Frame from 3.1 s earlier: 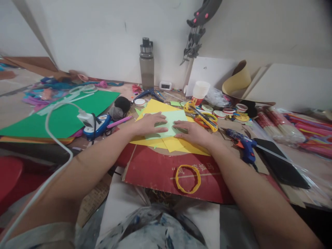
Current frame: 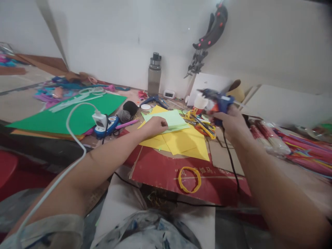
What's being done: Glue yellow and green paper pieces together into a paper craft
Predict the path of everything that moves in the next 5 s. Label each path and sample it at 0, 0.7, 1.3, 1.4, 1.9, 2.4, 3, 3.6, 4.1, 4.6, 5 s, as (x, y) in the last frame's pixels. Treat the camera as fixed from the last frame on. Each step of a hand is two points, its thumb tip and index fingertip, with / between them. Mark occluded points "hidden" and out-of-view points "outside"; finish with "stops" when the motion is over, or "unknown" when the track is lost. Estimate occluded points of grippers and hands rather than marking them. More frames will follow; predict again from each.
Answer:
blue hot glue gun: (220, 102) (202, 116) (196, 123) (198, 123) (199, 121) (199, 121) (197, 122) (199, 122) (189, 126) (181, 131) (178, 130)
right hand: (210, 113)/(214, 107) (199, 125)/(200, 117) (196, 131)/(196, 124) (198, 131)/(199, 125) (200, 130)/(202, 126) (199, 128)/(201, 123) (197, 130)/(198, 125) (199, 131)/(201, 126) (191, 134)/(190, 128) (181, 138)/(180, 134) (178, 137)/(178, 133)

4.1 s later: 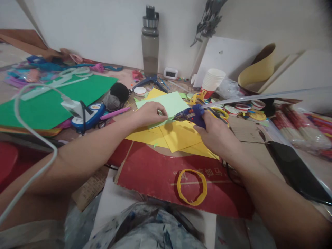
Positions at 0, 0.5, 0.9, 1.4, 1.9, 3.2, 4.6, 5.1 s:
blue hot glue gun: (193, 115) (183, 122) (179, 121) (182, 118) (170, 123) (173, 122) (188, 119) (187, 115)
right hand: (196, 125)/(195, 117) (182, 131)/(182, 125) (178, 130)/(179, 124) (182, 127)/(181, 122) (171, 130)/(170, 125) (175, 129)/(174, 126) (189, 126)/(190, 125) (188, 123)/(190, 119)

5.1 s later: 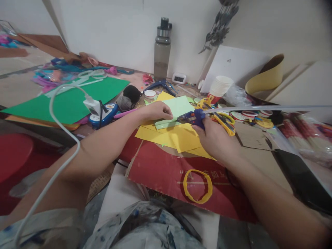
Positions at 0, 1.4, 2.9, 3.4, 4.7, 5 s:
blue hot glue gun: (195, 118) (197, 118) (208, 115) (209, 112) (205, 114) (208, 113)
right hand: (195, 125)/(197, 122) (196, 125)/(197, 121) (207, 121)/(208, 116) (209, 120)/(211, 115) (204, 121)/(206, 116) (206, 120)/(208, 116)

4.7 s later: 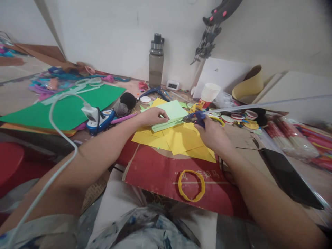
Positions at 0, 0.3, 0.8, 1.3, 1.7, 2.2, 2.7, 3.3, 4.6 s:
blue hot glue gun: (197, 118) (199, 117) (204, 117) (202, 116) (196, 119) (195, 119) (196, 119) (189, 122) hidden
right hand: (196, 124)/(198, 120) (198, 124)/(200, 120) (204, 123)/(206, 119) (202, 123)/(204, 119) (195, 126)/(197, 123) (195, 126)/(197, 123) (195, 125)/(197, 121) (189, 128)/(190, 124) unknown

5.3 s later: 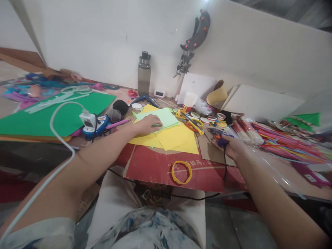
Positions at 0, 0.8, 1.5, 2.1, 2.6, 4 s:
left hand: (161, 128)/(162, 127) (164, 134)/(168, 131) (165, 138)/(168, 134) (160, 136)/(162, 135) (161, 134)/(160, 122) (162, 139)/(159, 122)
right hand: (220, 136)/(220, 134) (165, 137)/(164, 126) (170, 137)/(171, 127) (176, 134)/(173, 131) (165, 141)/(162, 130) (172, 137)/(174, 128)

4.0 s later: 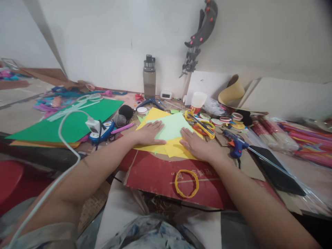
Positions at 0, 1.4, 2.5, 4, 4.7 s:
light green paper: (170, 127) (169, 126) (171, 125) (181, 116) (177, 111)
left hand: (167, 143)/(164, 125) (165, 143)/(163, 126) (165, 139)/(164, 126) (169, 110)/(166, 115) (167, 110)/(169, 113)
right hand: (178, 142)/(180, 132) (170, 147)/(170, 133) (177, 139)/(178, 129) (189, 124)/(187, 127) (189, 124)/(188, 130)

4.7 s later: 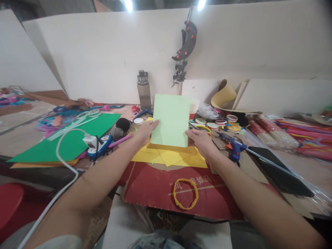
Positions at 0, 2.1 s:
light green paper: (171, 120) (154, 114)
left hand: (162, 120)/(164, 122) (149, 115)/(151, 112)

